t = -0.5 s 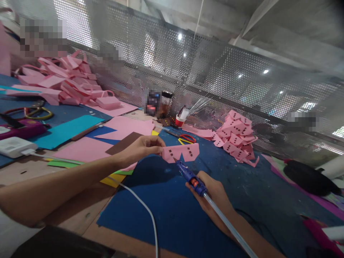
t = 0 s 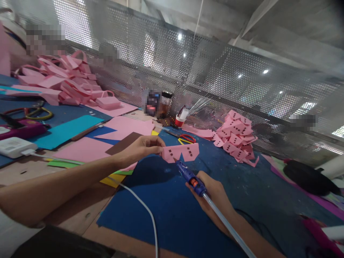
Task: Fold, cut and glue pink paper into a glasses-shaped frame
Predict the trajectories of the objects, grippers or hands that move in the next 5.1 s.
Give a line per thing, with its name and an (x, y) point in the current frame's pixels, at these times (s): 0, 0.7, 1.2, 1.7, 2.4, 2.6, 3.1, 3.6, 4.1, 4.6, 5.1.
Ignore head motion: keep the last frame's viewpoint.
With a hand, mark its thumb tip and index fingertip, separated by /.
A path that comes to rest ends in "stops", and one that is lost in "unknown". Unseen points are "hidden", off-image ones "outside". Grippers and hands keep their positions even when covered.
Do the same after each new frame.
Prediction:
pink notched paper piece with dark dots: (181, 152) (179, 151) (175, 141) (170, 136) (171, 138) (171, 138) (171, 138) (172, 139) (179, 150) (181, 154) (182, 155)
blue hot glue gun: (193, 182) (198, 177) (211, 166) (205, 173) (200, 176) (200, 176) (200, 175) (205, 172) (207, 173) (202, 177) (200, 179)
left hand: (164, 150)/(166, 150) (165, 150)/(166, 149) (160, 141)/(162, 142) (157, 138)/(157, 138) (159, 139)/(159, 139) (159, 140)/(159, 138) (159, 140)/(159, 139) (159, 141)/(160, 141) (164, 149)/(165, 149) (166, 153)/(167, 153) (165, 153)/(167, 153)
right hand: (194, 186)/(198, 188) (192, 182)/(199, 189) (201, 172)/(201, 177) (201, 182)/(200, 182) (198, 185)/(197, 186) (197, 184)/(196, 185) (197, 183)/(196, 184) (200, 181)/(200, 182) (198, 182)/(200, 186) (195, 185)/(197, 189) (193, 184)/(199, 188)

